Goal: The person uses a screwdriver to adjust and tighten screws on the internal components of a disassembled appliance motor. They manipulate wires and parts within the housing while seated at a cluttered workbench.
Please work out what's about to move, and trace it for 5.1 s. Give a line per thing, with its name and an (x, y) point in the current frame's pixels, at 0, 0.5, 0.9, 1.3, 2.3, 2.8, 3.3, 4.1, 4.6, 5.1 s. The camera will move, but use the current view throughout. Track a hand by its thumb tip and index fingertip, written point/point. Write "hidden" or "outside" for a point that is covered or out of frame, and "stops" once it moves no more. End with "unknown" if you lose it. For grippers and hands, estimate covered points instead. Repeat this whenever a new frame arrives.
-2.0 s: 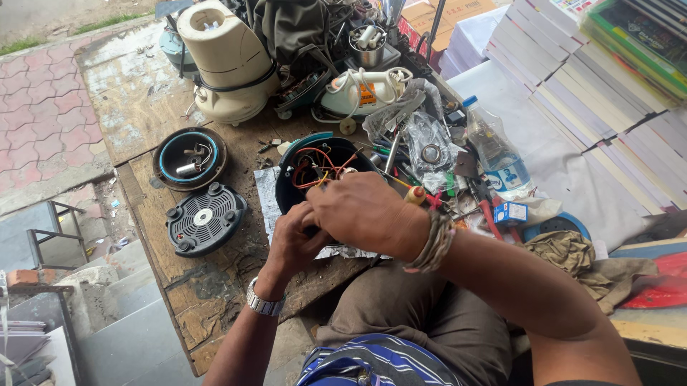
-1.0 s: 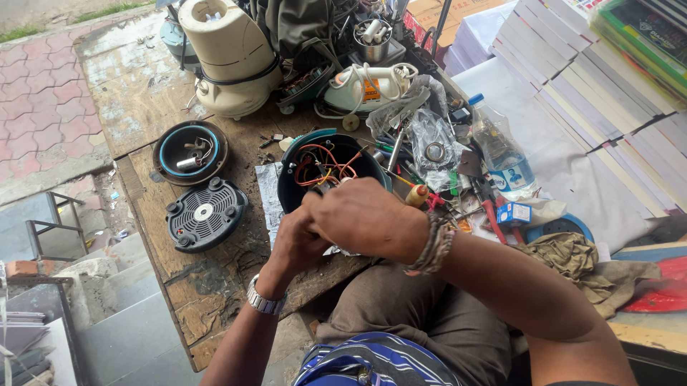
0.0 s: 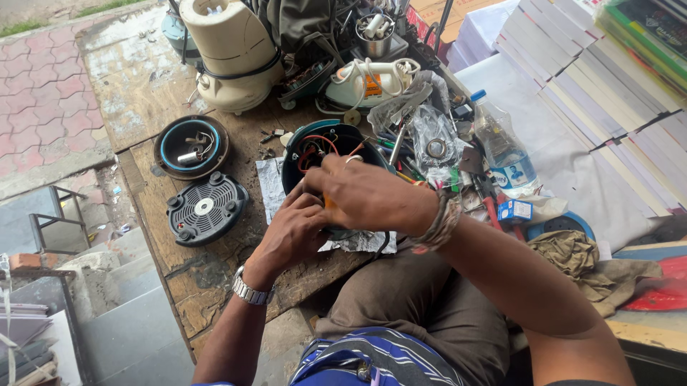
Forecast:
orange-handled screwdriver: (328, 200) (367, 177) (470, 162) (418, 168) (409, 171) (416, 167) (419, 166) (412, 167) (381, 175) (394, 165)
teal mixer housing: (333, 161) (330, 170) (343, 180) (347, 182) (347, 183) (347, 182) (348, 182) (347, 181) (340, 183) (338, 183)
left hand: (327, 233)/(335, 223) (328, 227)/(330, 224) (333, 237)/(336, 230) (347, 242)/(351, 241) (351, 241)/(354, 243) (350, 241)/(354, 243) (350, 242)/(354, 243) (348, 242)/(352, 241) (344, 242)/(348, 237) (344, 237)/(347, 231)
right hand: (320, 208)/(308, 178) (353, 189)/(364, 138) (452, 169)/(520, 128) (406, 178)/(434, 133) (398, 177)/(420, 140) (408, 171)/(433, 135) (407, 170)/(437, 136) (403, 182)/(425, 168) (380, 167)/(374, 158) (390, 175)/(387, 153)

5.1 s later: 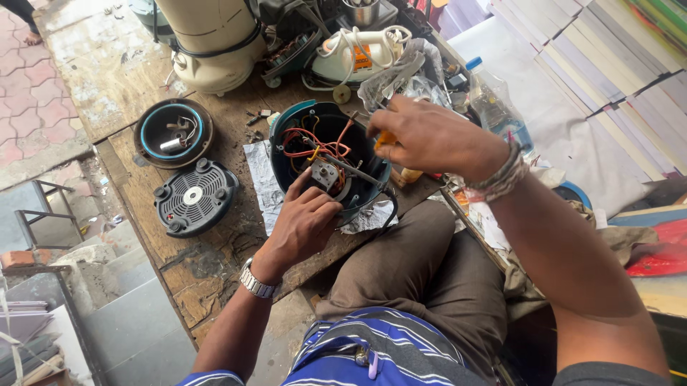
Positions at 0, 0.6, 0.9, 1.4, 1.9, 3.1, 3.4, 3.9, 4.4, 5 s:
orange-handled screwdriver: (383, 140) (441, 178) (410, 223) (444, 177) (478, 130) (373, 136) (366, 139) (366, 139) (350, 125) (362, 110)
teal mixer housing: (327, 162) (318, 166) (311, 164) (318, 170) (320, 167) (312, 162) stops
left hand: (337, 218)/(340, 212) (329, 231)/(326, 225) (325, 216)/(318, 209) (320, 237)/(318, 233) (315, 220)/(273, 198) (263, 173)/(272, 164) stops
right hand: (379, 152)/(375, 128) (449, 203)/(456, 186) (416, 239)/(422, 227) (458, 201)/(479, 188) (484, 162)/(551, 154) (374, 143)/(375, 111) (368, 147)/(365, 117) (368, 146)/(363, 119) (336, 116)/(335, 100) (346, 115)/(368, 102)

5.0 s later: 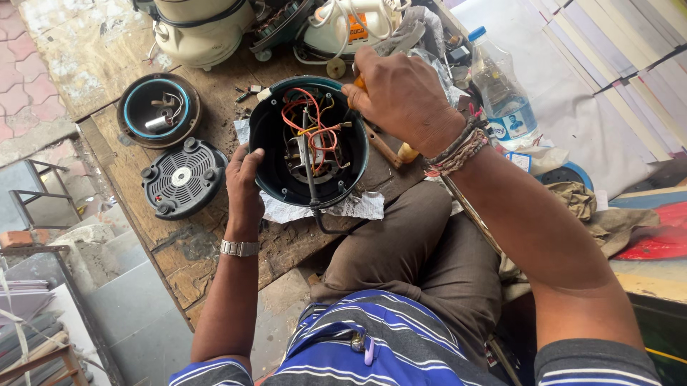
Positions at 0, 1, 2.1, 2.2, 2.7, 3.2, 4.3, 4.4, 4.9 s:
orange-handled screwdriver: (359, 86) (331, 103) (351, 100) (355, 105) (432, 136) (394, 210) (412, 199) (419, 198) (414, 204)
teal mixer housing: (309, 142) (305, 142) (309, 142) (309, 141) (306, 140) (275, 157) (317, 154) (324, 162) (324, 164)
left hand: (258, 153)/(265, 142) (257, 153)/(264, 142) (256, 153)/(253, 133) (255, 151)/(252, 130) (236, 148)/(219, 113) (202, 169)/(195, 135) (247, 175)/(218, 142) (256, 177)/(223, 143) (257, 170)/(225, 137)
right hand: (341, 92)/(365, 77) (317, 88)/(318, 72) (349, 112)/(353, 88) (352, 110)/(354, 89) (476, 145)/(480, 138) (415, 252)/(397, 228) (421, 241)/(428, 213) (425, 233)/(433, 203) (430, 237)/(429, 208)

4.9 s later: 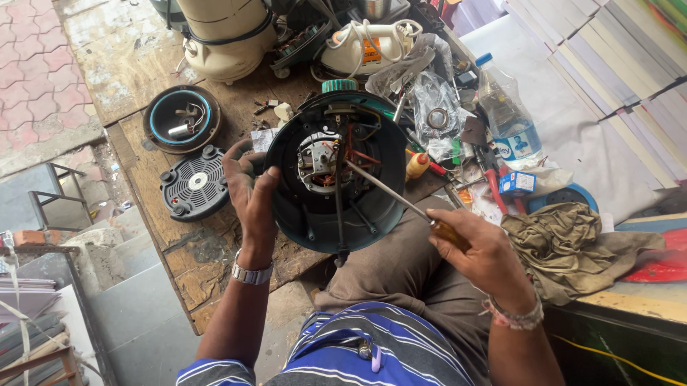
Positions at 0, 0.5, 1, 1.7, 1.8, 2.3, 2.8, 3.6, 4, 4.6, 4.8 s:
orange-handled screwdriver: (419, 211) (432, 220) (431, 229) (438, 217) (440, 213) (380, 130) (378, 167) (410, 133) (422, 188) (446, 176) (449, 175)
teal mixer housing: (336, 169) (337, 168) (340, 168) (344, 173) (345, 173) (348, 180) (345, 172) (344, 177) (338, 173) (330, 170) (339, 172)
left hand: (274, 170)/(246, 140) (275, 172)/(245, 142) (278, 174)/(249, 146) (288, 180)/(257, 152) (289, 180)/(258, 153) (307, 186)/(266, 157) (290, 176)/(257, 154) (299, 187)/(264, 160) (279, 179)/(254, 159) (262, 175)/(237, 149) (279, 177)/(248, 147)
right hand: (433, 244)/(434, 216) (440, 252)/(446, 225) (446, 269)/(445, 236) (426, 255)/(441, 230) (425, 249)/(446, 222) (373, 165)/(394, 153) (374, 185)/(391, 177) (389, 147)/(408, 144) (400, 196)/(413, 185) (416, 190)/(432, 189) (419, 183)/(437, 185)

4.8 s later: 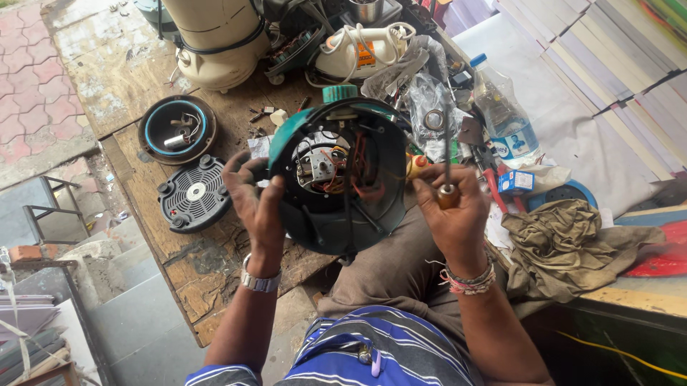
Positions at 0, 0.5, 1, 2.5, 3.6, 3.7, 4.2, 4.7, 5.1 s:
orange-handled screwdriver: (448, 175) (394, 144) (451, 182) (391, 141) (447, 169) (437, 179) (494, 152) (557, 122) (613, 96)
teal mixer housing: (338, 175) (357, 178) (346, 169) (353, 179) (336, 169) (329, 164) (319, 98) (322, 25) (326, 60)
black power cord: (349, 257) (349, 257) (349, 257) (349, 257) (349, 257) (349, 257) (324, 214) (451, 253) (539, 165)
left hand: (279, 181)/(246, 153) (303, 182)/(266, 155) (286, 169)/(268, 152) (300, 181)/(268, 157) (271, 174)/(256, 158) (262, 171)/(248, 153) (204, 85)/(228, 66) outside (298, 74)/(298, 83)
right hand: (419, 184)/(436, 185) (372, 177)/(372, 149) (460, 219)/(463, 180) (388, 180)/(393, 160) (414, 186)/(417, 180) (410, 196)/(414, 183) (364, 276)/(362, 268) (581, 210)/(556, 217) (572, 107)/(577, 99)

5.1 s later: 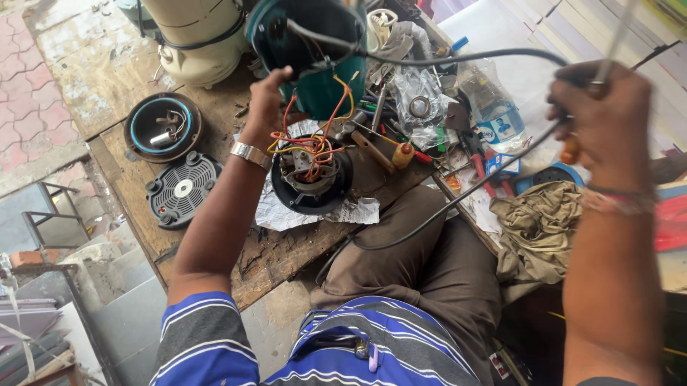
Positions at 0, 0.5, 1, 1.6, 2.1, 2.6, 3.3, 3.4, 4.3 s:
orange-handled screwdriver: (601, 77) (534, 98) (534, 148) (464, 267) (468, 272) (467, 270) (457, 270) (455, 269) (437, 266)
teal mixer housing: (309, 51) (315, 90) stops
black power cord: (526, 150) (499, 155) (461, 179) (460, 181) (462, 197) (508, 98) (388, 86) (386, 82) (402, 136)
left hand: (286, 68)/(287, 78) (274, 107)/(268, 107) (335, 253)/(320, 234) (368, 252)/(355, 235) (372, 265)/(376, 256) (452, 23)/outside (328, 25)/(328, 9) (334, 37)/(335, 19) (305, 212)/(288, 197)
right hand: (560, 91)/(565, 82) (507, 110)/(511, 102) (497, 156)/(505, 147) (440, 276)/(442, 265) (444, 276)/(445, 266) (445, 273)/(445, 264) (435, 273)/(438, 265) (434, 272)/(437, 264) (422, 270)/(425, 251)

